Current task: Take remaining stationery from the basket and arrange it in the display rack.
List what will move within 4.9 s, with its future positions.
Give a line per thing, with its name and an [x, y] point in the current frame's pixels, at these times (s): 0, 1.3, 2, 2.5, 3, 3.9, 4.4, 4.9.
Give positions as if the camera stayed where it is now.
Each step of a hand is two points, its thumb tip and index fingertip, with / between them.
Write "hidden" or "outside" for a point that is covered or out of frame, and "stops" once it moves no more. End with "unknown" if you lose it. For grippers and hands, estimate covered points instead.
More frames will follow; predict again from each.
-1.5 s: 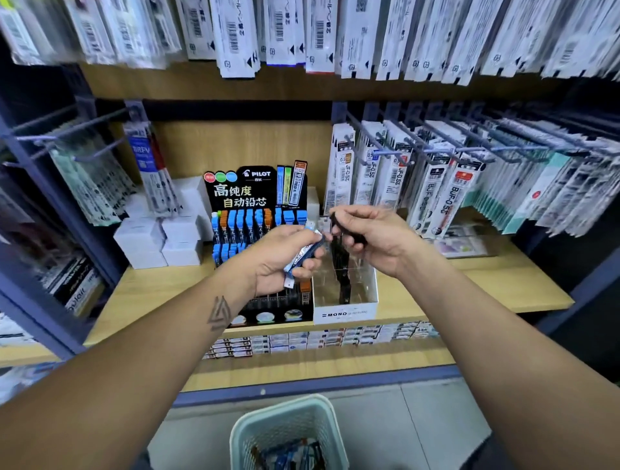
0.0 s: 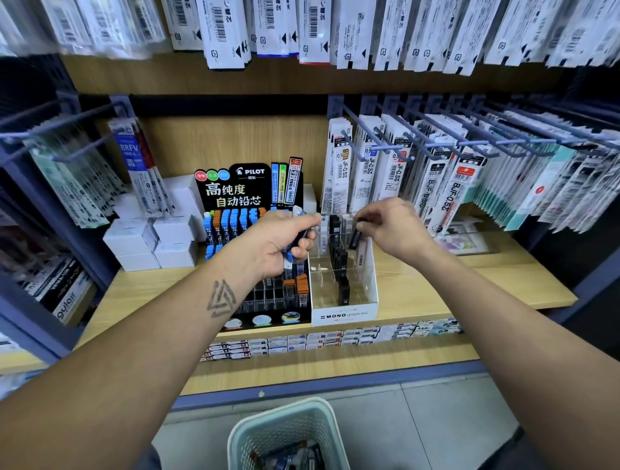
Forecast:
bunch of mixed pencil lead cases: [295, 239] [272, 239] [275, 249] [293, 264] [276, 263] [284, 245] [287, 251] [296, 253]
black pencil lead case: [356, 236] [311, 225] hidden hidden hidden hidden hidden hidden
pale pencil lead case: hidden hidden hidden [307, 239] [325, 220] [357, 227] [349, 225] [350, 235]
left hand: [320, 223]/[315, 226] [295, 219]/[291, 224] [293, 230]/[299, 235] [324, 252]/[326, 255] [309, 242]/[311, 247] [309, 219]/[307, 224] [313, 228]/[311, 234] [321, 239]/[320, 242]
right hand: [357, 224]/[355, 218] [313, 211]/[310, 209] [323, 200]/[315, 198] [312, 228]/[308, 226] [341, 212]/[338, 207] [359, 216]/[360, 205] [349, 214]/[346, 203] [351, 214]/[345, 207]

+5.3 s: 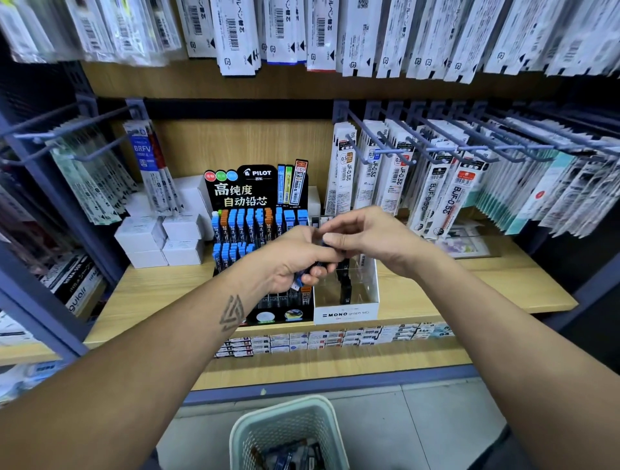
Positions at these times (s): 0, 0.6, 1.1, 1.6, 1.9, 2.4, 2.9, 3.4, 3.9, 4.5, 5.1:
bunch of mixed pencil lead cases: [305, 270] [299, 264] [302, 266] [260, 265] [234, 247] [215, 247] [228, 255] [239, 256] [243, 257] [200, 251] [201, 249]
orange-capped pencil lead case: hidden [322, 245] [323, 237] [310, 222] [279, 239] [287, 274] [292, 277] [290, 284] stops
slim blue-capped pencil lead case: hidden hidden hidden hidden hidden hidden hidden hidden [287, 236] [262, 246] [241, 261]
left hand: [342, 261]/[341, 252] [335, 235]/[340, 253] [335, 250]/[333, 257] [290, 247]/[299, 237] [267, 231]/[270, 233] [245, 232]/[253, 229] [255, 240]/[266, 238] [262, 250]/[270, 232] [268, 243]/[272, 245] [218, 236]/[224, 232] [210, 234]/[216, 232]
right hand: [328, 240]/[321, 234] [343, 231]/[334, 222] [338, 227]/[330, 219] [329, 224]/[329, 216] [282, 251]/[284, 236] [290, 261]/[286, 249] [295, 267]/[292, 262] [297, 247]/[287, 242] [303, 237]/[299, 227] [266, 227]/[265, 218] [246, 243]/[246, 239]

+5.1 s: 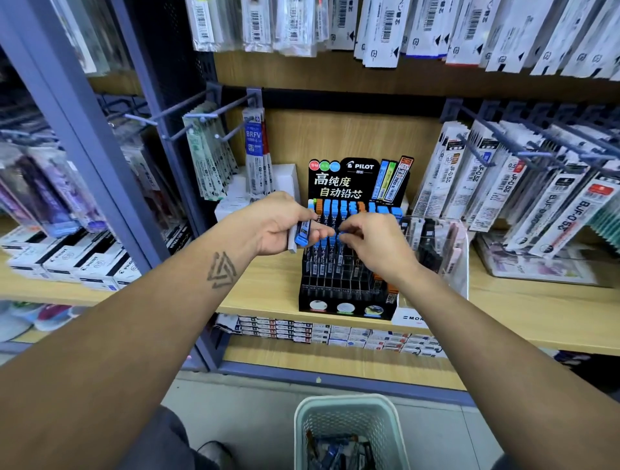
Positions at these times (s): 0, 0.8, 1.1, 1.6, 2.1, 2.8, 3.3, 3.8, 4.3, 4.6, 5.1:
blue-capped pencil lead case with white label: hidden [352, 233] [369, 235] [418, 226] [388, 236] [386, 254] [382, 256] [383, 251] stops
white pencil lead case: hidden [315, 256] [309, 254] [304, 253] [300, 251] [300, 250] [299, 251] [320, 242] [352, 239] [356, 224] [399, 224]
left hand: [311, 220]/[313, 220] [350, 220]/[356, 235] [356, 228]/[357, 234] [354, 225]/[353, 226] [336, 223]/[338, 224] [338, 225]/[340, 226] [338, 226]/[341, 228] [346, 224]/[346, 223] [359, 220]/[371, 207] [348, 204]/[363, 213] [385, 228]/[390, 223]
right hand: [340, 234]/[339, 230] [366, 232]/[364, 223] [377, 247]/[376, 239] [419, 216]/[421, 208] [396, 222]/[394, 217] [385, 238]/[381, 233] [378, 250]/[377, 243] [398, 222]/[390, 221] [364, 251]/[372, 205] [369, 246]/[377, 208] [412, 244]/[412, 226]

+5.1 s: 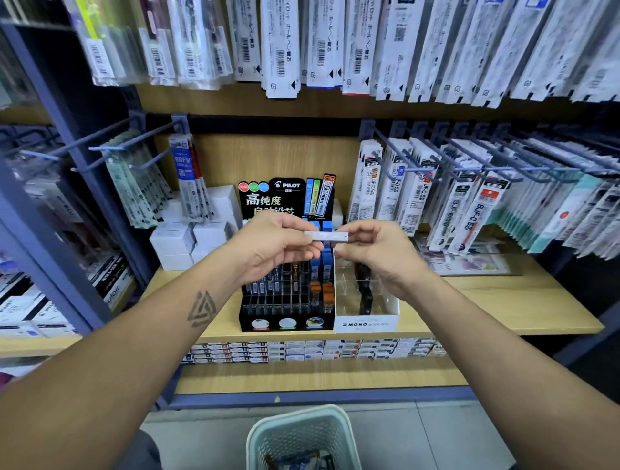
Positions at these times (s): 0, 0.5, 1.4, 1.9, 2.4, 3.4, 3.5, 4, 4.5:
white pencil lead case: [327, 236] [383, 234] [353, 245] [353, 245] [350, 242] [350, 242] [350, 242] hidden hidden
left hand: [312, 242]/[317, 237] [367, 233]/[375, 221] [338, 240]/[352, 233] [349, 248]/[363, 229] [344, 244]/[358, 222] [288, 413]/[289, 425] [280, 457]/[281, 467] outside outside
right hand: [339, 254]/[338, 238] [387, 237]/[387, 234] [371, 240]/[371, 232] [375, 257]/[370, 252] [380, 257]/[374, 255] [321, 413]/[309, 414] [315, 453]/[305, 452] outside outside

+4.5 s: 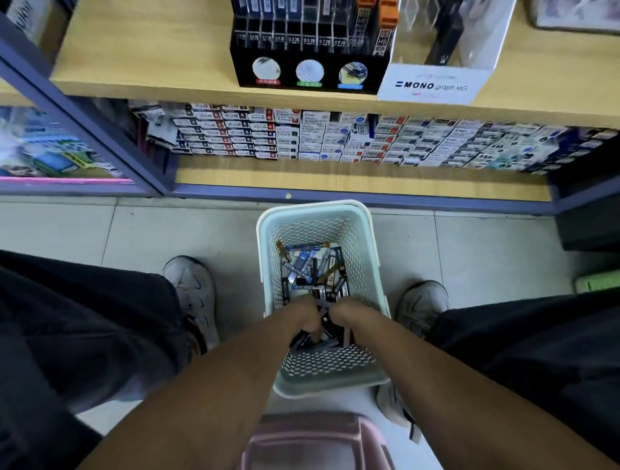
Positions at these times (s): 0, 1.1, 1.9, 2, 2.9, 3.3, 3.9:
bunch of dark pencil lead cases: hidden [318, 304] [318, 273] [318, 267] outside outside outside
left hand: [315, 338]/[309, 310] [322, 312]/[319, 313] [325, 278]/[319, 280] [325, 272]/[319, 276] outside outside outside
right hand: [333, 312]/[338, 307] [333, 325]/[324, 320] [318, 311]/[320, 298] [316, 307]/[319, 294] outside outside outside

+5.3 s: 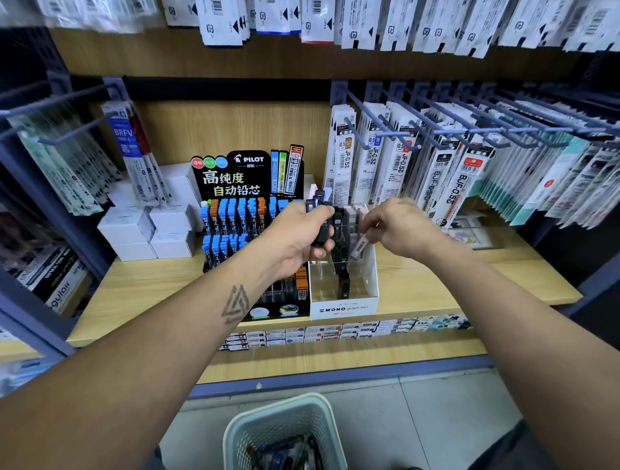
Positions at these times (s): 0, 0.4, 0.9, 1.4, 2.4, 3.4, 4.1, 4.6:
bunch of dark pencil lead cases: [319, 218] [317, 223] [318, 230] [337, 245] [313, 229] stops
pale pink pencil lead case: hidden hidden hidden [337, 221] [356, 235] [367, 226] [360, 229] [358, 236]
left hand: [331, 213]/[325, 217] [329, 217]/[324, 222] [333, 226]/[333, 230] [351, 240]/[354, 247] [322, 222]/[323, 230] stops
right hand: [366, 234]/[359, 230] [362, 243]/[355, 240] [353, 215]/[348, 216] [339, 213]/[341, 214] [366, 233]/[367, 227] [365, 220]/[355, 203] [365, 226]/[360, 225] [366, 231]/[366, 220]

